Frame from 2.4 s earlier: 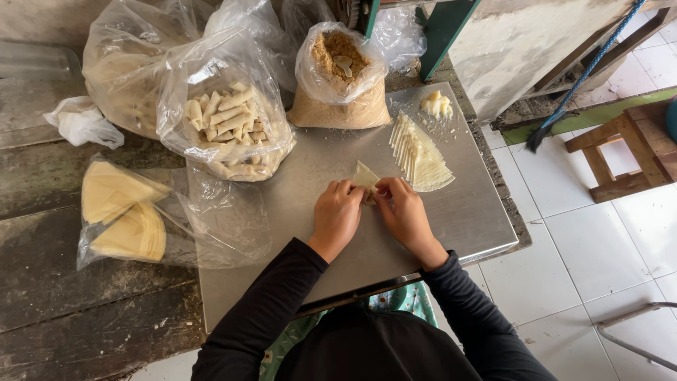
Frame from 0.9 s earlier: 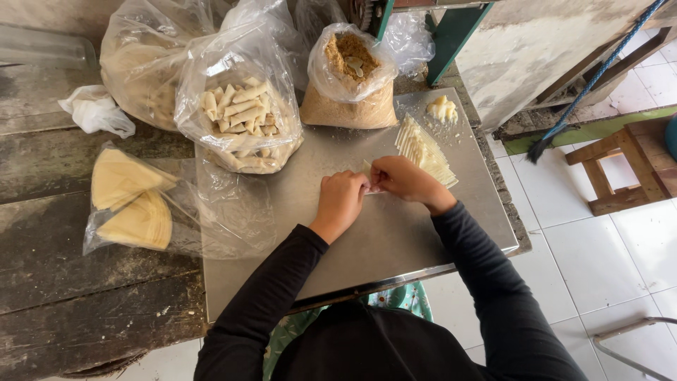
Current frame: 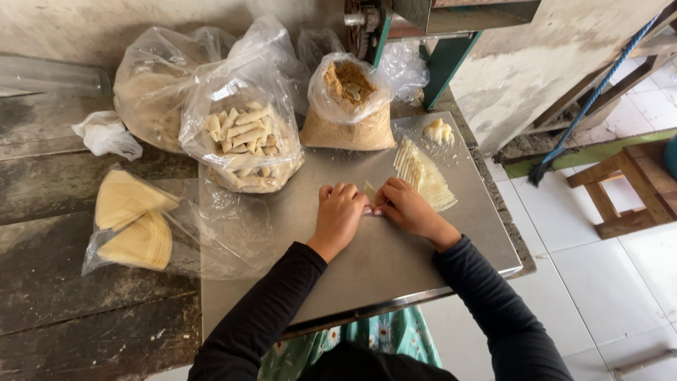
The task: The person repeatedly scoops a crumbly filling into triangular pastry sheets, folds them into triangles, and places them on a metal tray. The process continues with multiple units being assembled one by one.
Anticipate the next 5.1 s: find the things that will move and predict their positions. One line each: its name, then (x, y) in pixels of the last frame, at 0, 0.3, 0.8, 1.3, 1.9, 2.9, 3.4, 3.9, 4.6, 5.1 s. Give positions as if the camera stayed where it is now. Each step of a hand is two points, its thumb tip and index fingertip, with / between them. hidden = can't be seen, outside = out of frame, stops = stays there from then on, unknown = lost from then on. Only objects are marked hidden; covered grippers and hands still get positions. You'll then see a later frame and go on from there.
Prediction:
triangular pastry sheet for a roll: (369, 203) (370, 197) (369, 202) (365, 192) (369, 182) (223, 108) stops
triangular pastry sheet for a roll: hidden hidden hidden hidden hidden (438, 193) (438, 193) (441, 176) (399, 153) (376, 179)
left hand: (370, 206)/(363, 206) (366, 198)/(360, 200) (365, 206)/(362, 206) (359, 191)/(352, 186) (376, 189)/(367, 183) (418, 206)/(421, 204) (419, 205)/(419, 204) (436, 206)/(433, 192) (391, 224)/(377, 186) (348, 201)/(342, 193)
right hand: (379, 204)/(382, 202) (376, 196)/(380, 196) (377, 204)/(378, 201) (369, 185)/(377, 176) (403, 142)/(408, 146) (434, 146)/(439, 147) (435, 201)/(434, 183) (441, 166)/(442, 164) (408, 150)/(408, 147) (381, 183)/(379, 178)

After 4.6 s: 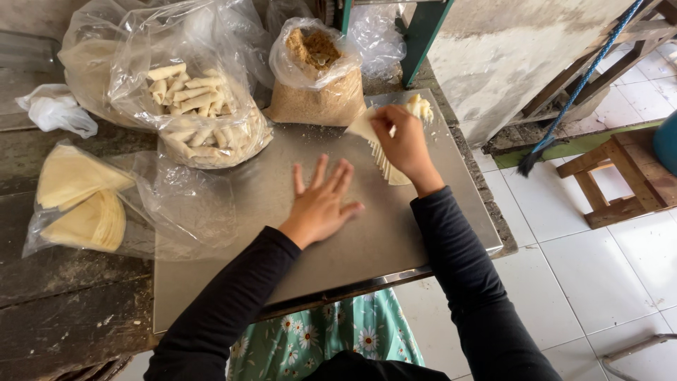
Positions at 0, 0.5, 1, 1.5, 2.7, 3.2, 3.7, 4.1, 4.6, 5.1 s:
triangular pastry sheet for a roll: (366, 126) (340, 153) (334, 183) (334, 183) (334, 183) (334, 183) (331, 187) stops
small beige spoon: hidden hidden hidden (301, 55) (332, 37) (352, 128) (340, 185) (336, 199) (360, 146) hidden
left hand: (360, 202)/(346, 164) (311, 177)/(304, 168) (329, 190)/(311, 188) (321, 183)/(313, 181) (315, 193)/(305, 168) (312, 193)/(304, 170) (313, 195)/(303, 171) (310, 195)/(305, 170) (312, 194)/(309, 170) (316, 188)/(316, 168)
right hand: (375, 121)/(375, 118) (344, 155)/(343, 150) (346, 114)/(349, 106) (311, 65)/(299, 53) (369, 10)/(357, 23) (391, 108)/(378, 115) (365, 183)/(360, 182) (357, 215)/(352, 206) (388, 160)/(385, 161) (337, 92)/(340, 89)

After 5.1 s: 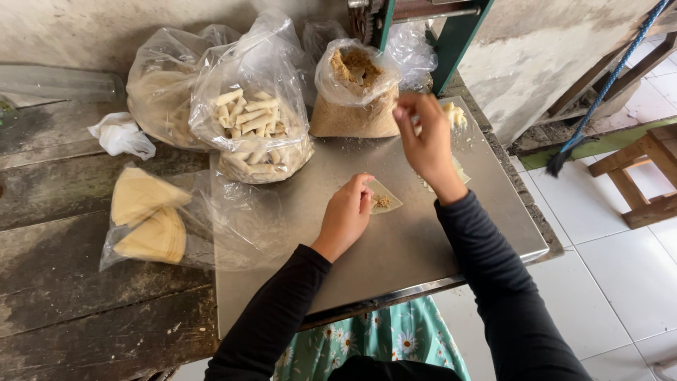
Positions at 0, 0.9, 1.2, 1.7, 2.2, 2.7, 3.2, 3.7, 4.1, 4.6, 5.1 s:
triangular pastry sheet for a roll: (381, 198) (380, 198) (377, 197) (374, 192) (377, 190) (372, 187) (373, 188) (373, 186) (372, 187) (367, 173) (301, 90)
left hand: (368, 197)/(369, 178) (373, 200)/(372, 181) (372, 201)/(372, 181) (372, 208)/(371, 203) (371, 197)/(367, 194) (370, 191)/(364, 193) (372, 194)/(367, 195) (368, 192)/(365, 192) (362, 187)/(354, 181) (364, 172)/(359, 163) (297, 111)/(286, 99)
right hand: (395, 106)/(397, 103) (390, 201)/(398, 196) (383, 205)/(378, 197) (379, 217)/(378, 206) (377, 196)/(383, 190) (380, 191)/(383, 189) (380, 193)/(381, 188) (380, 190)/(380, 184) (375, 184)/(379, 176) (380, 147)/(384, 146) (387, 137)/(389, 135)

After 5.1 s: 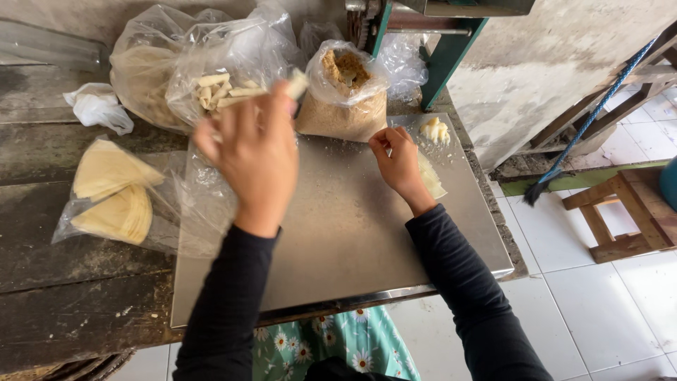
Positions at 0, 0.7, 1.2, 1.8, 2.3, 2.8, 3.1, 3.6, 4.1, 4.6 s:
triangular pastry sheet for a roll: (293, 87) (253, 79) stops
triangular pastry sheet for a roll: hidden (432, 181) (430, 179) (368, 176) (364, 188) stops
small beige spoon: hidden hidden hidden hidden hidden hidden hidden (354, 69) (364, 48) (372, 51)
plastic bag of brown crumbly filling: (344, 93) (344, 93) (344, 93) (344, 93) (344, 93) (344, 93) (344, 93) (352, 94) (358, 91) (359, 92)
left hand: (284, 105)/(274, 90) (394, 202)/(396, 195) (423, 181)/(419, 170) (378, 227)/(363, 186) (346, 190)/(332, 183) (340, 155)/(329, 146) (331, 68)/(302, 71) (320, 55)/(317, 63) (335, 46)/(341, 58) (335, 51)/(342, 57)
right hand: (373, 142)/(376, 141) (478, 119)/(476, 111) (427, 181)/(428, 176) (369, 175)/(368, 173) (390, 111)/(390, 105) (376, 100)/(370, 91) (356, 68)/(354, 61) (358, 80)/(353, 74) (377, 26)/(379, 25) (384, 42)/(380, 22)

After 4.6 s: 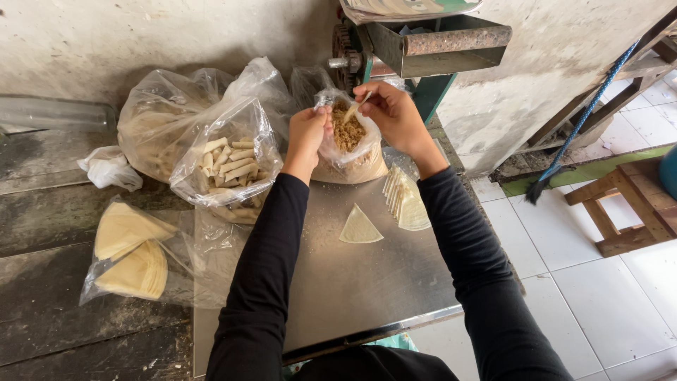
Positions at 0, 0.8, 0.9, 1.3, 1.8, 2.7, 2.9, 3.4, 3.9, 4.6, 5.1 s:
triangular pastry sheet for a roll: (359, 228) (359, 228) (359, 228) (354, 232) (352, 235) (352, 236) (352, 236) (351, 236) (351, 235) (350, 232) (346, 232)
small beige spoon: (355, 107) (368, 113) (370, 112) (387, 114) (378, 225) (376, 244) (382, 228) (351, 115) stops
left hand: (321, 107)/(328, 112) (353, 231)/(341, 225) (353, 227)/(344, 225) (341, 241)/(334, 233) (334, 242)/(327, 237) (333, 242)/(327, 238) (332, 239)/(328, 237) (336, 243)/(331, 236) (338, 242)/(337, 243) stops
right hand: (365, 106)/(359, 89) (379, 90)/(374, 97) (388, 88)/(381, 93) (413, 97)/(405, 100) (402, 208)/(394, 209) (383, 255)/(380, 255) (390, 235)/(387, 237) (374, 157)/(381, 141) (369, 244)/(374, 238) (365, 241)/(369, 237) (352, 248)/(349, 235)

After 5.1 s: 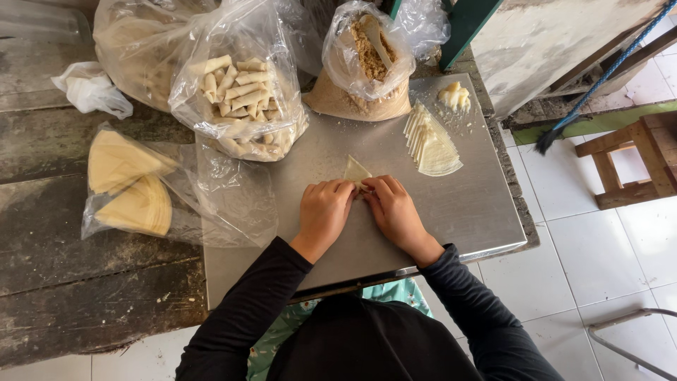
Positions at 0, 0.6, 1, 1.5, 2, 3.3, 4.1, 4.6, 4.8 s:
triangular pastry sheet for a roll: (358, 178) (357, 179) (360, 185) (357, 179) (357, 180) (354, 177) (358, 167) (258, 83) (244, 81)
left hand: (354, 192)/(352, 190) (354, 189)/(350, 192) (355, 180)/(351, 178) (356, 188)/(349, 189) (355, 181)/(349, 179) (346, 174)/(341, 175) (354, 167)/(350, 165) (251, 88)/(237, 104) (248, 86)/(232, 93)
right hand: (368, 196)/(366, 181) (366, 198)/(361, 188) (361, 183)/(368, 174) (364, 182)/(366, 180) (360, 179)/(365, 176) (361, 172)/(361, 169) (379, 170)/(365, 144) (494, 117)/(451, 156) (474, 125)/(440, 163)

